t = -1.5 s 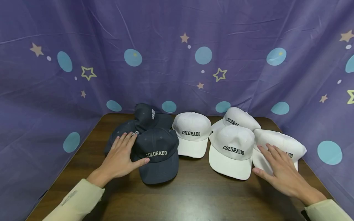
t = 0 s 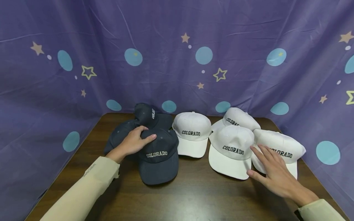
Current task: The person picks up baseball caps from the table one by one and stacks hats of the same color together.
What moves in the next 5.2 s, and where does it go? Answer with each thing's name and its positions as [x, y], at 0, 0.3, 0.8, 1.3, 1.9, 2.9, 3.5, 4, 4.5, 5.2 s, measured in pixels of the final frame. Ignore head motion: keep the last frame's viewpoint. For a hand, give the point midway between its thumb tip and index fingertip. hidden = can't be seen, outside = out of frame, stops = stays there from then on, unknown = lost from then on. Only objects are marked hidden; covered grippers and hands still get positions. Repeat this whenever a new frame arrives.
navy Colorado baseball cap: [158, 154] [158, 156] [159, 158] [163, 164] [169, 174] [175, 183] stops
left hand: [148, 133] [148, 134] [152, 135] [159, 137] [165, 144] [172, 153] [167, 150] [158, 148] [154, 149] [150, 152]

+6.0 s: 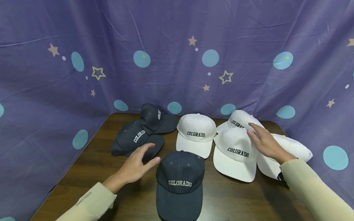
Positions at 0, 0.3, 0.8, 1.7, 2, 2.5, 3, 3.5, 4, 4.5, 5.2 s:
white Colorado baseball cap: [236, 153] [236, 153] [236, 155] [237, 158] [238, 161] [238, 168] [238, 176] [239, 181] stops
right hand: [245, 127] [242, 127] [240, 130] [240, 131] [240, 133] [240, 139] [238, 145] [237, 151] [238, 153] [238, 148] [241, 145]

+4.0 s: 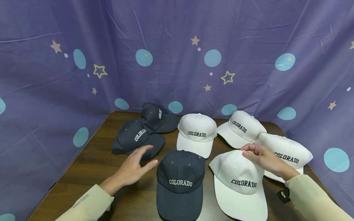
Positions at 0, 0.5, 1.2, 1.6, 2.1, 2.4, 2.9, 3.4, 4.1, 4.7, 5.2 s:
right hand: [238, 154] [239, 149] [242, 146] [246, 145] [249, 146] [250, 148] [247, 151] stops

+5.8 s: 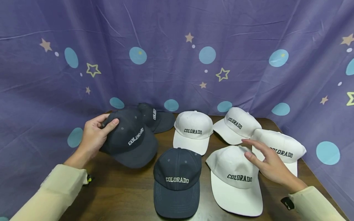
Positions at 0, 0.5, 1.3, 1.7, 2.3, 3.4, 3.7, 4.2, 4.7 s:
navy Colorado baseball cap: [129, 138] [132, 135] [148, 144] [158, 152] [165, 165] [176, 176] [178, 177] [179, 182] [179, 182]
left hand: [115, 119] [112, 113] [128, 119] [142, 124] [157, 135] [173, 146] [173, 144] [174, 150] [171, 149]

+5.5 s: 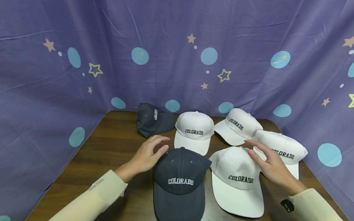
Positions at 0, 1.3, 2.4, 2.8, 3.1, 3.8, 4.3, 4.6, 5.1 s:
white Colorado baseball cap: [280, 153] [280, 153] [280, 153] [280, 158] [282, 160] [285, 159] [288, 154] [292, 154] [293, 156]
left hand: [165, 143] [155, 147] stops
right hand: [244, 146] [268, 137] [283, 136] [284, 140] [286, 144] [296, 136] [302, 131] [310, 129] [313, 128]

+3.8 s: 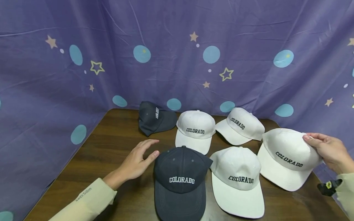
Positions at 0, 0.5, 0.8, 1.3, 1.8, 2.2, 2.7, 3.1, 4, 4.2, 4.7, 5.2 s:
white Colorado baseball cap: [288, 159] [292, 155] [296, 154] [297, 156] [289, 158] [277, 163] [263, 170] [255, 174] [241, 183] stops
right hand: [298, 136] [304, 131] [313, 130] [316, 128] [310, 129] [296, 134] [279, 140] [269, 144] [247, 152] stops

